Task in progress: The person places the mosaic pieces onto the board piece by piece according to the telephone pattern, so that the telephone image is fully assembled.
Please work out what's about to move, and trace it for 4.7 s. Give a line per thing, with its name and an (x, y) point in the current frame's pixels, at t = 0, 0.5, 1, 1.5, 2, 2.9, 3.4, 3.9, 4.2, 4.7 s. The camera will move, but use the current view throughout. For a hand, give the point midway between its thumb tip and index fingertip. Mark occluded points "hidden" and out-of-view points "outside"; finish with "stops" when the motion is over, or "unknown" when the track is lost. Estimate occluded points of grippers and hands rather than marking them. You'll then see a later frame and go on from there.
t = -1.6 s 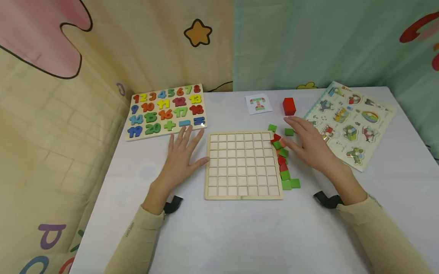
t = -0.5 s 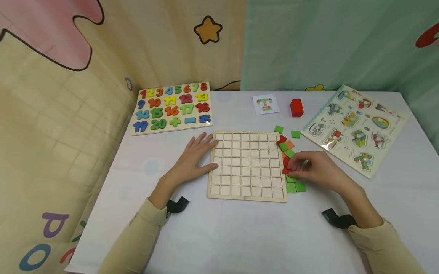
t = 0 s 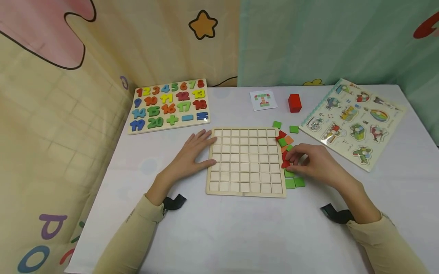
red quarter-circle tile: (285, 164) (288, 164) (291, 165) (259, 143) (225, 136) (227, 141) stops
green square tile: (294, 129) (294, 129) (294, 129) (294, 129) (294, 129) (294, 129) (295, 129) (296, 129) (295, 129) (279, 126)
right hand: (286, 167) (286, 168) (289, 167) (258, 142) (224, 134) (233, 136) (278, 119) (293, 128) (292, 129) (278, 126)

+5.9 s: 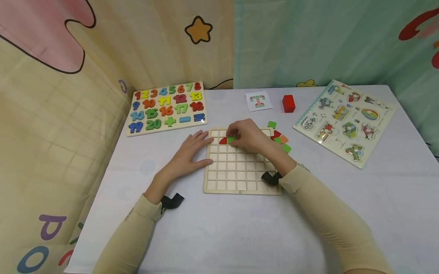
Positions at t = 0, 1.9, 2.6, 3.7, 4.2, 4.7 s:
green square tile: (272, 124) (275, 124) (274, 123) (242, 139) stops
right hand: (227, 141) (275, 124) (273, 123) (241, 140) (240, 140) (259, 127)

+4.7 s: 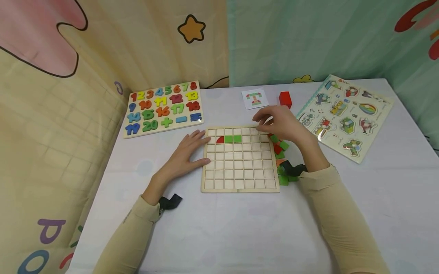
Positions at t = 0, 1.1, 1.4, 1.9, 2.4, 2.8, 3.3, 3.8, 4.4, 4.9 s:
green square tile: (274, 139) (274, 137) (274, 137) (269, 135) (253, 134) (245, 138) stops
right hand: (255, 126) (272, 138) (274, 137) (269, 132) (253, 131) (246, 136) (246, 135) (248, 136) (265, 130) (268, 136)

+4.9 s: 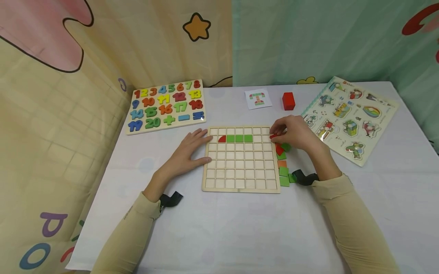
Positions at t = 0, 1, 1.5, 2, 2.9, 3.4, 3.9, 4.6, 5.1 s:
red quarter-circle tile: (272, 136) (271, 131) (258, 138) stops
orange square tile: hidden hidden hidden hidden (282, 137) (282, 137) (271, 135) (238, 143) (238, 145)
right hand: (271, 137) (270, 128) (258, 134) (262, 133) (280, 135) (281, 135) (269, 130) (236, 140) (237, 143)

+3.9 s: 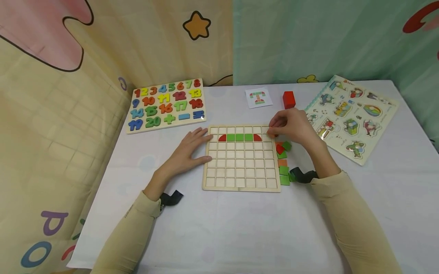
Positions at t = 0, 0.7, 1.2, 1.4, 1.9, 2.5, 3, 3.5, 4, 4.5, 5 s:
orange square tile: (272, 134) (238, 142) (239, 144) stops
red quarter-circle tile: (277, 132) (277, 132) (277, 132) (277, 132) (277, 132) (276, 131) (276, 131) (276, 128) (264, 133) (237, 153) (230, 164)
right hand: (269, 129) (237, 139) (237, 143) (238, 143) (238, 144) (261, 130) (275, 131) (275, 129) (262, 131) (236, 152) (228, 163)

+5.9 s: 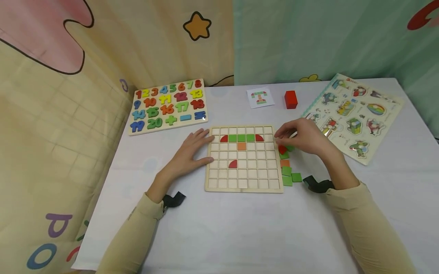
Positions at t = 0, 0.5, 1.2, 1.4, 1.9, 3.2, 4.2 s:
red quarter-circle tile: (282, 149) (282, 147) (282, 145) (281, 145) (256, 160) (251, 164) (251, 164)
right hand: (275, 140) (279, 148) (281, 147) (281, 146) (257, 156) (280, 139) (282, 143)

